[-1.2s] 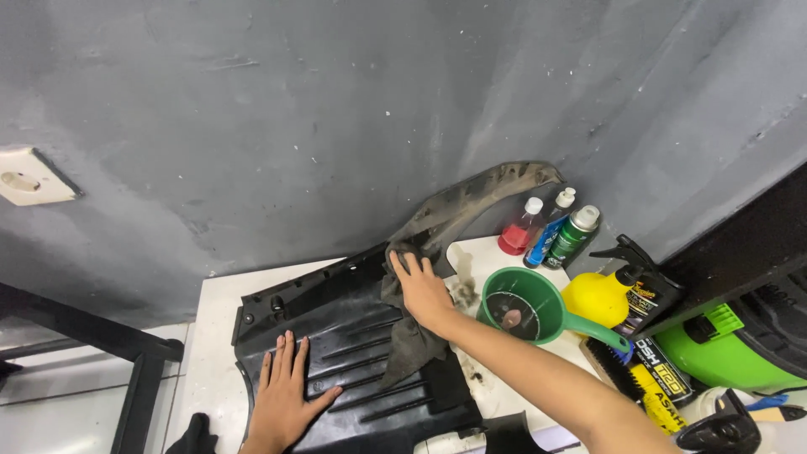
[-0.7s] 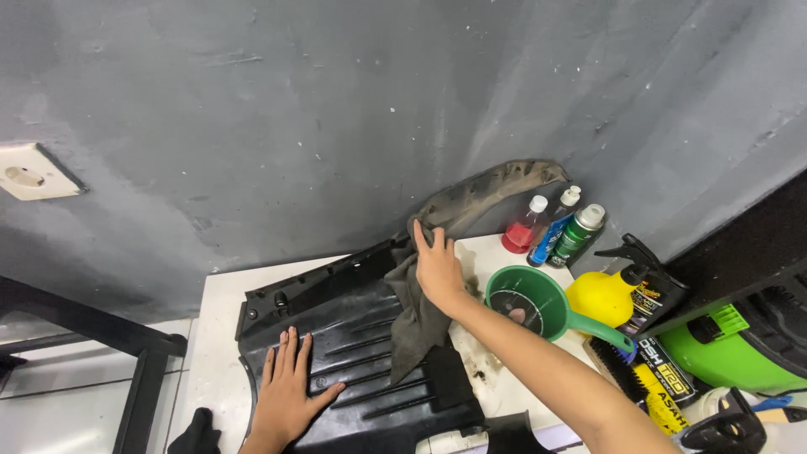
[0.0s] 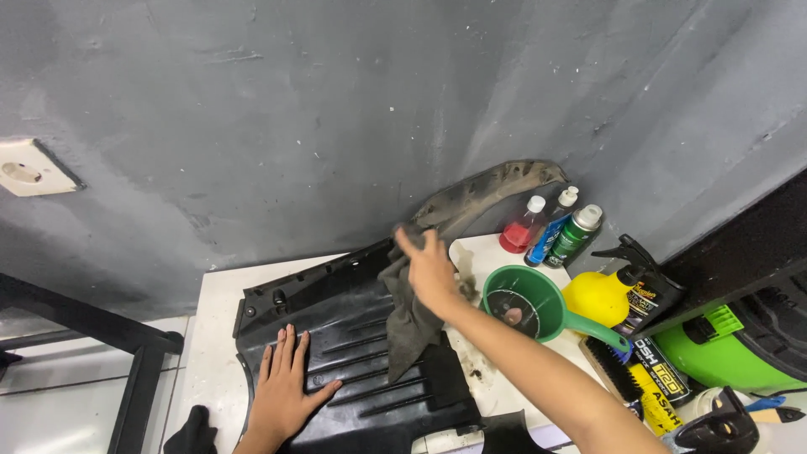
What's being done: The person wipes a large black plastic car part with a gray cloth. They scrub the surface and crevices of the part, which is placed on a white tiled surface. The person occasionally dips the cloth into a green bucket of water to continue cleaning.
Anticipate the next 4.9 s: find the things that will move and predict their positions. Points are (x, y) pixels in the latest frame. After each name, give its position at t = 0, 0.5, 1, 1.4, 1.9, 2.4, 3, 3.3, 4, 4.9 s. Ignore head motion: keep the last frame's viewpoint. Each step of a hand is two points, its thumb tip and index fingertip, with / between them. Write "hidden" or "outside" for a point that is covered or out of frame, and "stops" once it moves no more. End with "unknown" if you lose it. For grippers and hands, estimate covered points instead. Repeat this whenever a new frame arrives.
gray cloth: (409, 313) (408, 316) (409, 317) (410, 324) (407, 352) (419, 361) (406, 340) (406, 355) (434, 352) (443, 360)
right hand: (413, 260)/(397, 222) (426, 273)/(423, 230) (431, 286)/(422, 252) (418, 295)/(407, 272) (414, 362)/(412, 317) (430, 335)/(424, 319) (408, 332)/(396, 311) (405, 345)/(393, 331) (449, 356)/(432, 328) (509, 345)/(498, 310)

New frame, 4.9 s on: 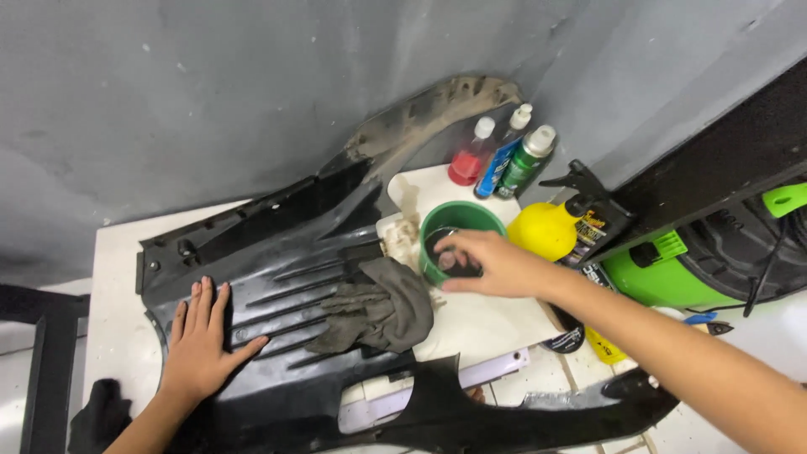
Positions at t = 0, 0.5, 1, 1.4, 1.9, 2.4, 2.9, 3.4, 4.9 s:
small cleaning brush: (448, 260) (457, 241) (456, 242) (456, 247) (459, 248) (456, 240) (388, 220) (368, 206) (376, 150)
right hand: (444, 290)/(435, 252) (455, 240)/(457, 246) (455, 245)/(451, 246) (455, 246)/(455, 250) (455, 248)/(459, 255) (453, 241)/(460, 247) (391, 224)/(388, 213) (371, 225)/(361, 206) (379, 177)/(370, 159)

